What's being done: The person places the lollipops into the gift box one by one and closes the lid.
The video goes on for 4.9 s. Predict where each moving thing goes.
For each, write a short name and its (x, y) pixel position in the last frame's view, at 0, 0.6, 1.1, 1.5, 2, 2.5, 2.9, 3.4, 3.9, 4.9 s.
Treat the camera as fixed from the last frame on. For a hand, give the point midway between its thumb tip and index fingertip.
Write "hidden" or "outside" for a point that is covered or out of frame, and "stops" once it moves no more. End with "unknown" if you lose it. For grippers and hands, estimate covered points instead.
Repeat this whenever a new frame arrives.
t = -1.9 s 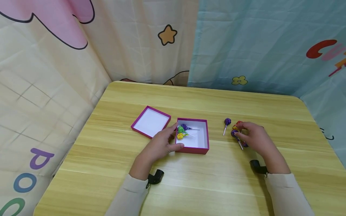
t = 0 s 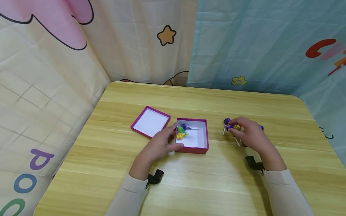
purple lollipop: (229, 127) (219, 121) (208, 119) (196, 120) (186, 121) (181, 123) (180, 126) stops
right hand: (228, 128) (218, 122) (206, 121) (194, 122) (184, 123) (179, 126) (177, 129) (179, 128) (195, 122) (247, 135)

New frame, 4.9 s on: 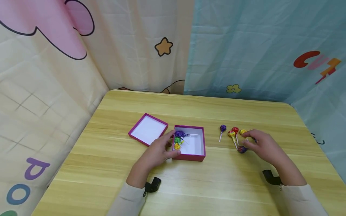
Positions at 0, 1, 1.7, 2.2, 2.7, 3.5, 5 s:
purple lollipop: (242, 149) (242, 148) (240, 146) (233, 136) (226, 132) (217, 131) (189, 127)
right hand: (242, 140) (239, 150) (238, 149) (231, 140) (224, 135) (215, 133) (186, 130)

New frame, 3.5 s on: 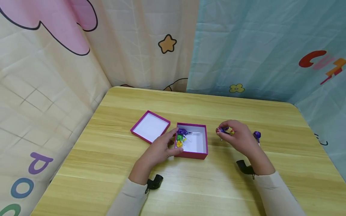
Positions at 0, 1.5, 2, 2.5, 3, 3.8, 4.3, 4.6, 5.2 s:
purple lollipop: (220, 130) (192, 126) (187, 126) (183, 127) (183, 127) (191, 144) stops
right hand: (217, 132) (189, 128) (183, 129) (179, 129) (180, 128) (186, 127) (201, 122) (210, 120) (223, 121)

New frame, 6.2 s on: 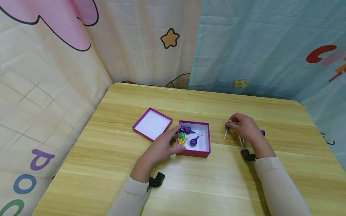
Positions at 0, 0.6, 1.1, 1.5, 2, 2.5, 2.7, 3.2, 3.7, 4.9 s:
purple lollipop: (228, 125) (228, 124) (228, 122) (225, 120) (216, 118) (204, 119) (198, 121) (189, 127) (188, 128) (188, 130)
right hand: (228, 123) (227, 126) (226, 124) (224, 120) (216, 119) (202, 121) (196, 123) (187, 129) (184, 131) (218, 121)

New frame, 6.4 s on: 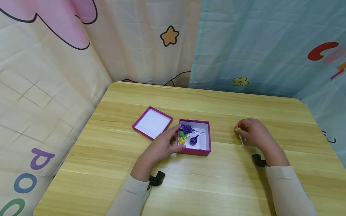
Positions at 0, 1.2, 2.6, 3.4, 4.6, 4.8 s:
yellow and red lollipop: (237, 129) (237, 129) (228, 123) (216, 121) (191, 123) (189, 122)
right hand: (237, 131) (237, 130) (227, 126) (214, 123) (188, 125) (186, 125)

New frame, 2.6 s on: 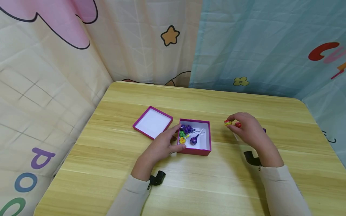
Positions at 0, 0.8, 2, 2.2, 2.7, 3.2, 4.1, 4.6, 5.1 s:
yellow and red lollipop: (228, 123) (216, 120) (191, 123) (190, 122) (187, 123) stops
right hand: (227, 126) (215, 123) (189, 124) (187, 125) (184, 125) (189, 124) (224, 118) (235, 118) (237, 123)

